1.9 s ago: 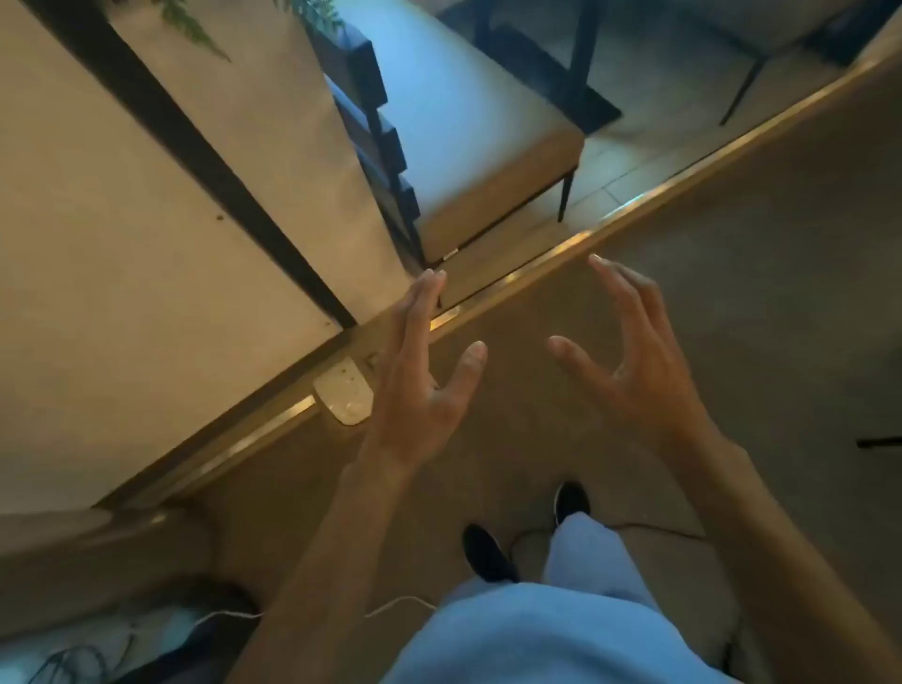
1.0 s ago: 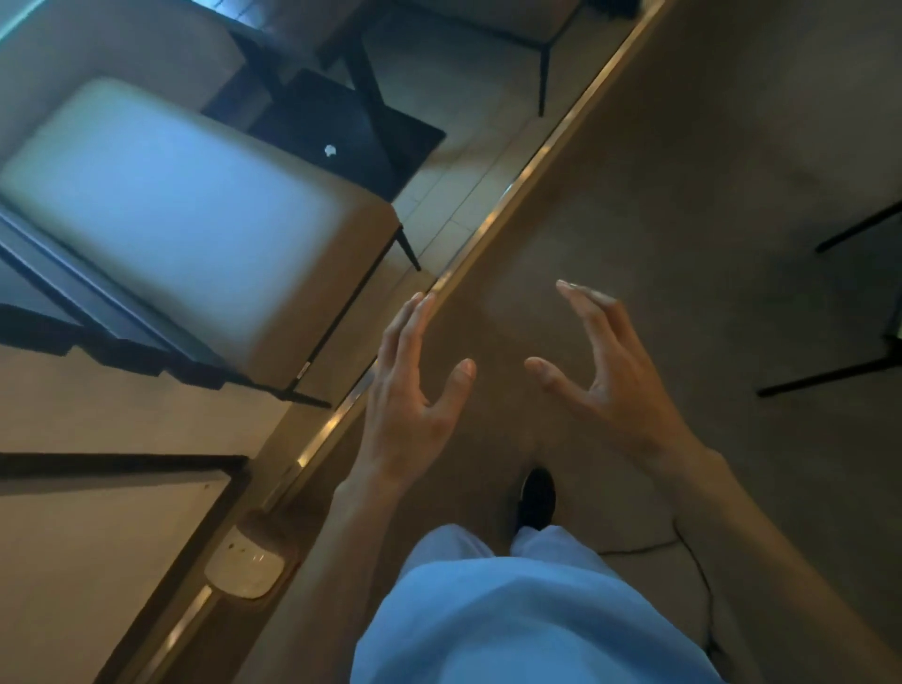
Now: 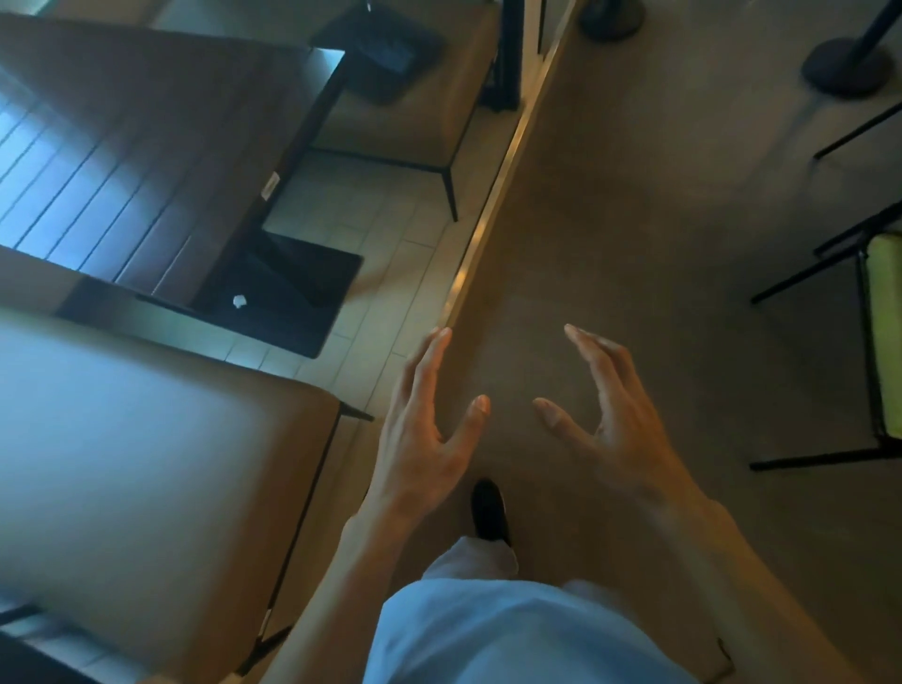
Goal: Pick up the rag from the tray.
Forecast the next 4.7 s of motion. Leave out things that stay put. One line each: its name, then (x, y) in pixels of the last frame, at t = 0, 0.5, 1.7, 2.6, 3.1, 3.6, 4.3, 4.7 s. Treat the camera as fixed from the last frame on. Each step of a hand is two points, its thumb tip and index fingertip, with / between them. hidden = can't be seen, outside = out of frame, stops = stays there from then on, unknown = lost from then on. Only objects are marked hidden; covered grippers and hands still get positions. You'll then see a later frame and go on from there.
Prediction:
left hand: (488, 397)/(447, 326) (489, 258)/(456, 198) outside outside outside outside (375, 37)/(356, 39) (375, 41)/(366, 50)
right hand: (540, 401)/(571, 323) (533, 268)/(562, 210) outside outside outside outside (379, 29)/(375, 33) (377, 41)/(376, 48)

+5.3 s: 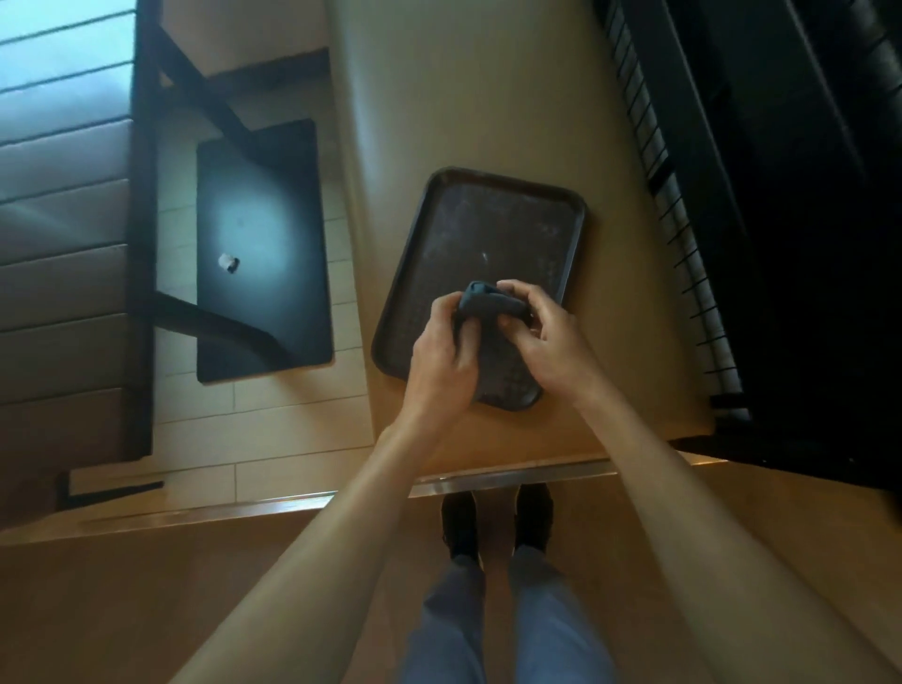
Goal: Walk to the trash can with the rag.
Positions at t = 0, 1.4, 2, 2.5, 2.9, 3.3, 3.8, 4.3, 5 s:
dark blue-gray rag: (489, 322) (321, 683) outside outside outside outside outside outside outside

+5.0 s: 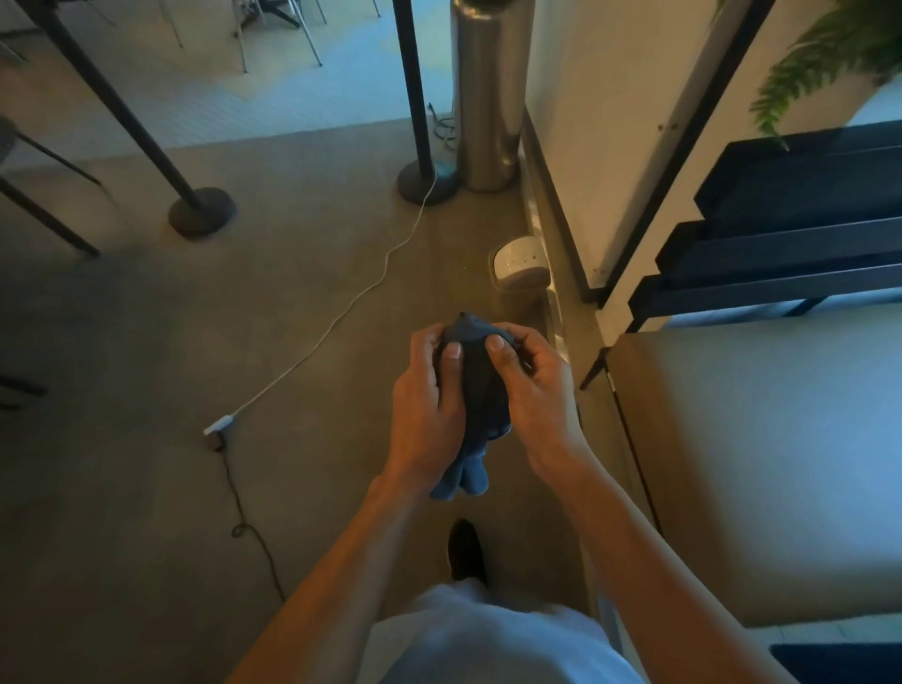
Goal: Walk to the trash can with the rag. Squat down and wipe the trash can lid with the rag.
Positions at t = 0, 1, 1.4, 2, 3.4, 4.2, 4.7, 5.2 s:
dark blue-gray rag: (481, 398) (440, 140) (456, 80) (465, 37) (413, 64) (472, 112) (492, 190) (501, 229)
left hand: (452, 342)/(460, 329) (423, 104)/(427, 101) (444, 48)/(448, 43) (468, 8)/(474, 13) (426, 41)/(436, 23) (476, 103)/(481, 110) (494, 181)/(501, 186) (499, 235)/(509, 228)
right hand: (497, 342)/(488, 330) (448, 107)/(445, 101) (466, 49)/(465, 47) (487, 16)/(489, 14) (435, 57)/(444, 62) (487, 108)/(493, 112) (504, 188)/(509, 189) (511, 229)/(516, 228)

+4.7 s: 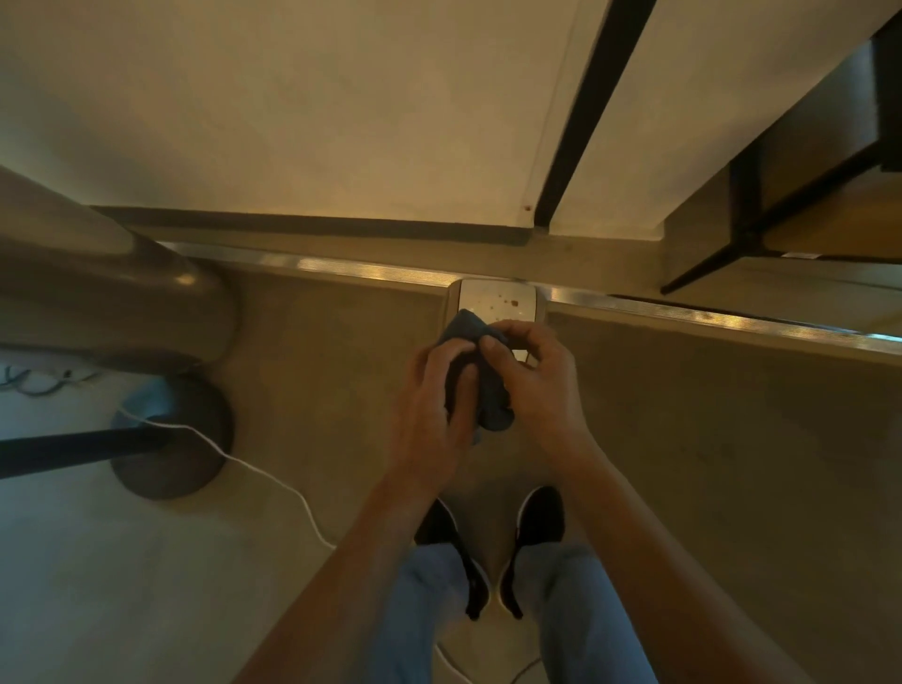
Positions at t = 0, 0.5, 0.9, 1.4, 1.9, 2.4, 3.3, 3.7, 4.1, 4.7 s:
dark blue-gray rag: (483, 378) (460, 355) (465, 331) (472, 323) (478, 334) (485, 323) (477, 321) (480, 325) (487, 315) (475, 329)
left hand: (468, 368)/(468, 348) (473, 362)/(455, 337) (461, 321)/(450, 296) (467, 300)/(464, 277) (473, 322)/(468, 296) (478, 309)/(474, 285) (468, 297)/(465, 279) (474, 311)/(472, 291) (491, 291)/(488, 276) (482, 334)/(466, 307)
right hand: (491, 344)/(492, 331) (472, 336)/(473, 325) (508, 298)/(507, 291) (522, 296)/(516, 287) stops

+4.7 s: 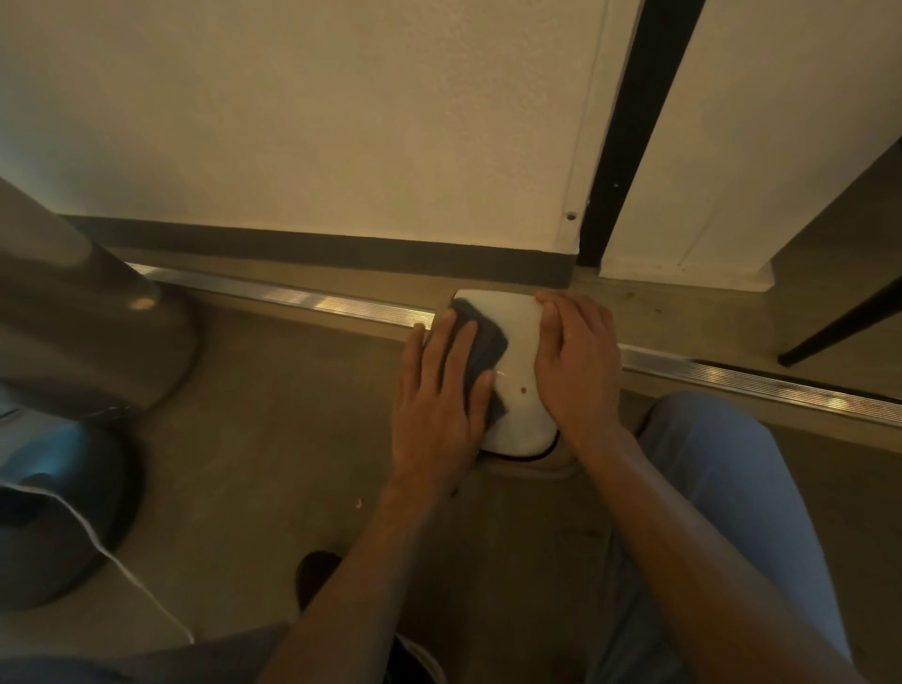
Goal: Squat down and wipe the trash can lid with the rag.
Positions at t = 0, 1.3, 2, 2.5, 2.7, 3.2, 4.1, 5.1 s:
dark blue-gray rag: (474, 364) (461, 356) (457, 352) (446, 353) (492, 332) (456, 345) (474, 330) (473, 316)
left hand: (485, 373)/(461, 325) (478, 265)/(473, 282) (478, 279)/(478, 273) (466, 270)/(461, 285) (505, 284)/(501, 279) (474, 280)/(473, 275) (478, 273)/(473, 278) (464, 279)/(460, 279)

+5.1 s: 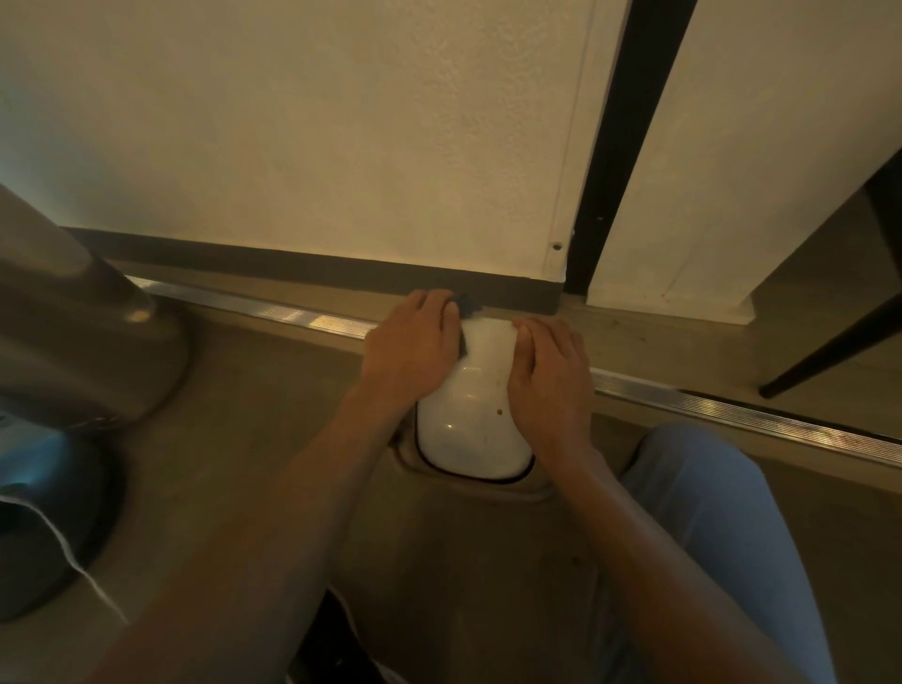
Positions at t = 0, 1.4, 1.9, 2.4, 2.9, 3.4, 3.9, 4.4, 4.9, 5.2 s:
dark blue-gray rag: (457, 338) (455, 362) (453, 353) (464, 349) (445, 342) (458, 348) (457, 367) (457, 398) (451, 398) (450, 369)
left hand: (449, 303)/(446, 303) (475, 356)/(471, 328) (482, 328)/(485, 316) (449, 327)/(446, 307) (470, 300)/(469, 300) (445, 312)/(445, 296) (458, 345)/(452, 317) (483, 432)/(462, 378) (481, 425)/(459, 373) (456, 360)/(443, 321)

